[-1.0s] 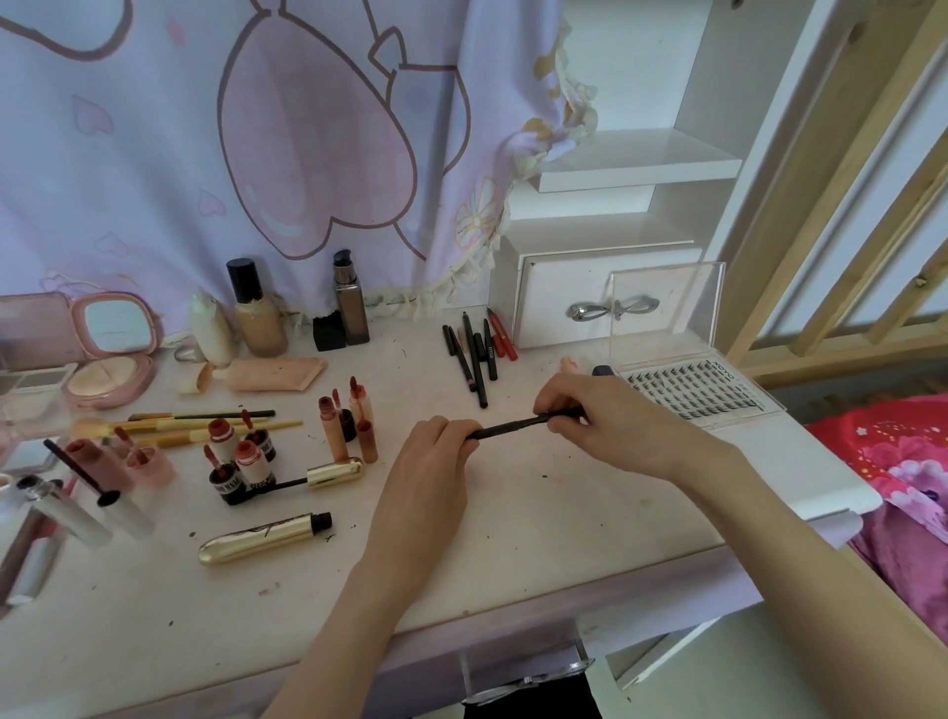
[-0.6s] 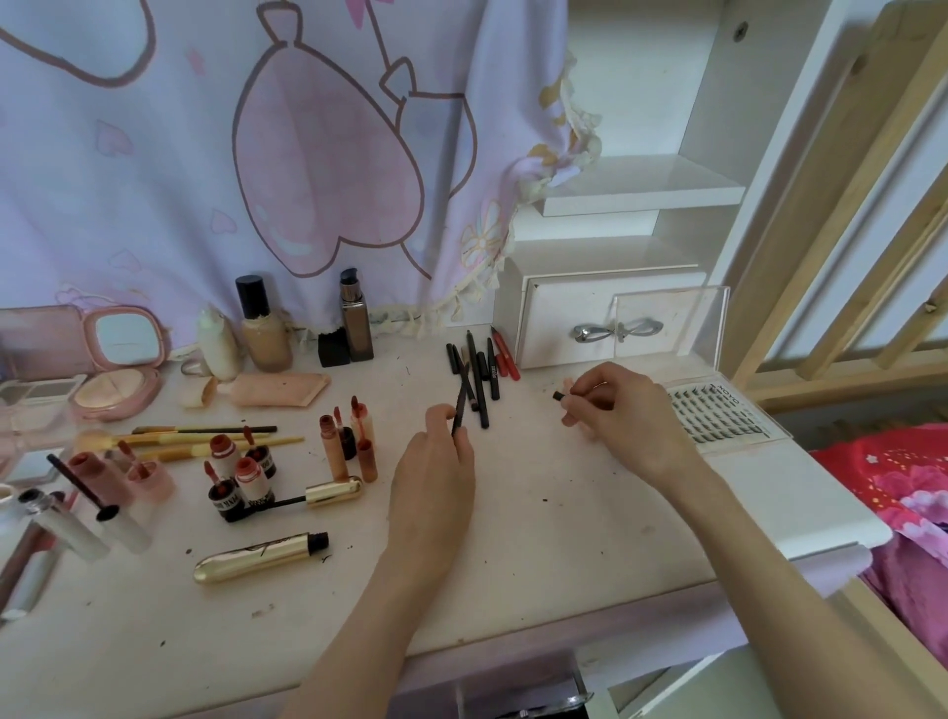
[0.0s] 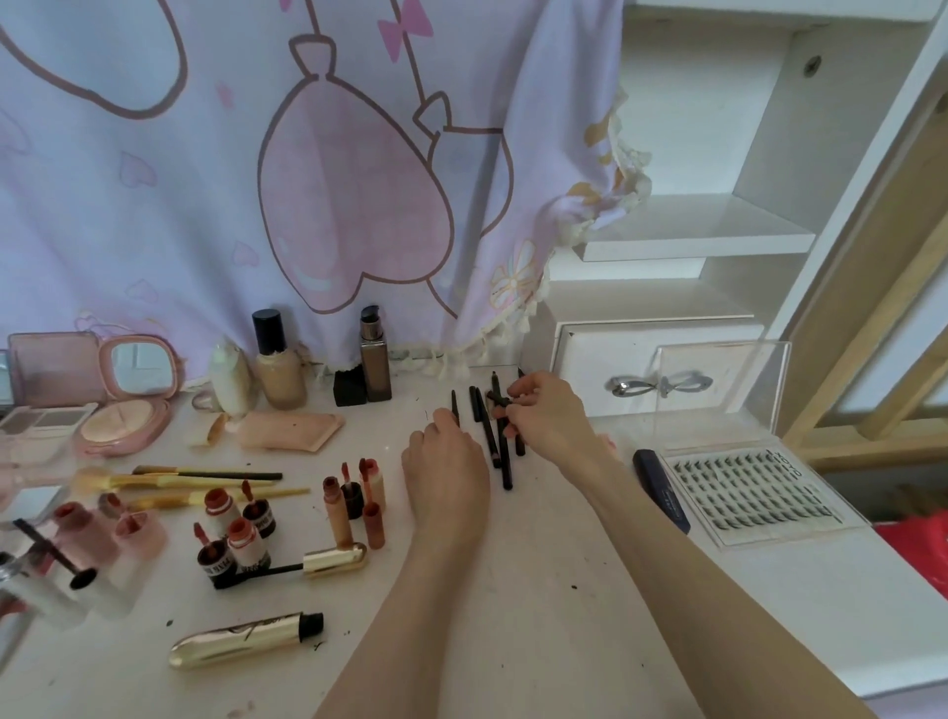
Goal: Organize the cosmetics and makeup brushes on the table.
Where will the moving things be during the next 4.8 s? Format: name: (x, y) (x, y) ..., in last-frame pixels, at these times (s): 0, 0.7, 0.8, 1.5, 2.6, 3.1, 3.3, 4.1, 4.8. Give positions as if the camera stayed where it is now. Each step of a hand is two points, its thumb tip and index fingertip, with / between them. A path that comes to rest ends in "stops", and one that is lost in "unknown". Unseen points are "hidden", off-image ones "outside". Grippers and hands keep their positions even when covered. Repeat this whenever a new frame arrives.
black eyeliner pencil: (455, 411) (460, 408) (461, 407) (466, 404) (472, 425) stops
small black eyeliner cap: (502, 400) (455, 397) (447, 400) (445, 391) (463, 402) stops
navy cosmetic tube: (670, 506) (670, 506) (670, 506) (670, 506) (666, 497) (666, 503) (664, 509) (451, 616) (432, 617)
navy tube cap: (649, 467) (649, 467) (649, 467) (649, 467) (649, 469) (645, 476) (627, 462) (514, 636) (519, 567)
left hand: (457, 430)/(454, 426) (451, 433)/(461, 418) (443, 436)/(449, 411) (472, 415)/(462, 391) (485, 483)/(448, 433) (486, 507)/(449, 453) (506, 518)/(485, 447) (457, 623)/(470, 585) (464, 607)/(420, 606)
right hand: (516, 411)/(508, 393) (463, 386)/(470, 388) (458, 387)/(465, 395) (516, 431)/(513, 407) (639, 476)/(673, 480) (670, 509)/(682, 502) (668, 512)/(664, 495) (473, 621)/(463, 623) (497, 554)/(509, 556)

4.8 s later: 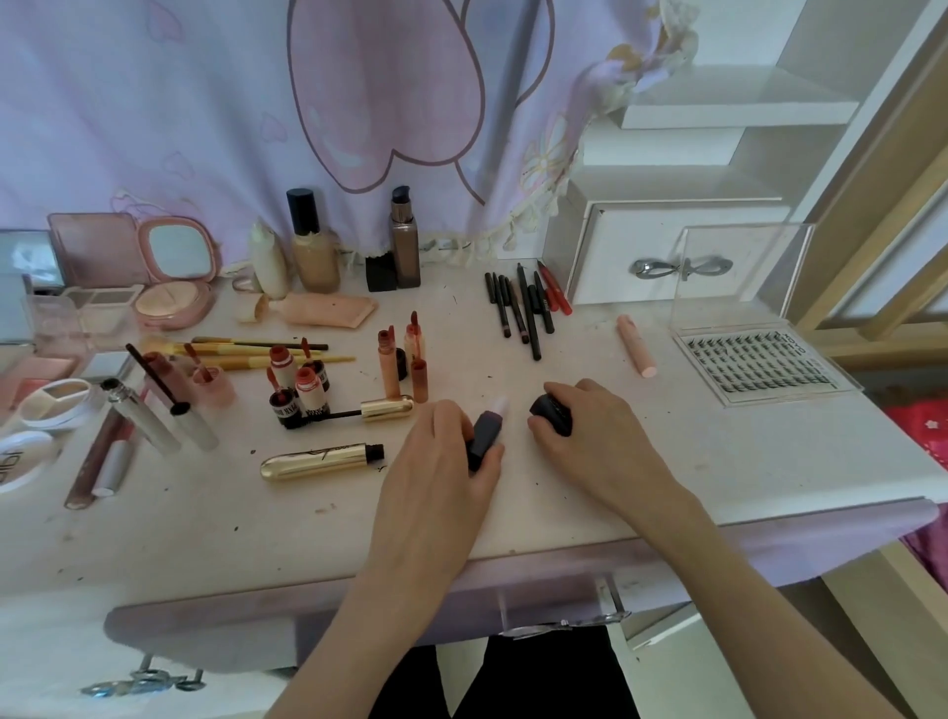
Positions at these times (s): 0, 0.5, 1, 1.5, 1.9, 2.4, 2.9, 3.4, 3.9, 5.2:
navy cosmetic tube: (483, 437) (508, 412) (491, 373) (492, 372) (497, 365) stops
navy tube cap: (551, 412) (527, 398) (508, 362) stops
slim pink cosmetic tube: (640, 356) (640, 356) (640, 356) (634, 350) (572, 378) (543, 411) (544, 414) (562, 398) (579, 358) (584, 340)
pink tube cap: (625, 326) (625, 326) (625, 326) (624, 328) (599, 385) (570, 418) (570, 420) (651, 409) (638, 360) (599, 346)
left hand: (506, 439)/(469, 436) (527, 428)/(506, 375) (493, 384)/(486, 352) (495, 393)/(489, 348) (537, 411)/(548, 354) (533, 413)/(545, 392) (535, 414)/(546, 395) (557, 423)/(550, 404) (587, 426)/(587, 408) (582, 375)/(588, 326)
right hand: (530, 405)/(539, 410) (534, 391)/(529, 370) (517, 368)/(510, 345) (631, 340)/(643, 347) (586, 384)/(575, 381) (553, 421)/(555, 424) (556, 424)/(550, 418) (638, 405)/(620, 375) (620, 348)/(626, 340) (619, 368)/(596, 332)

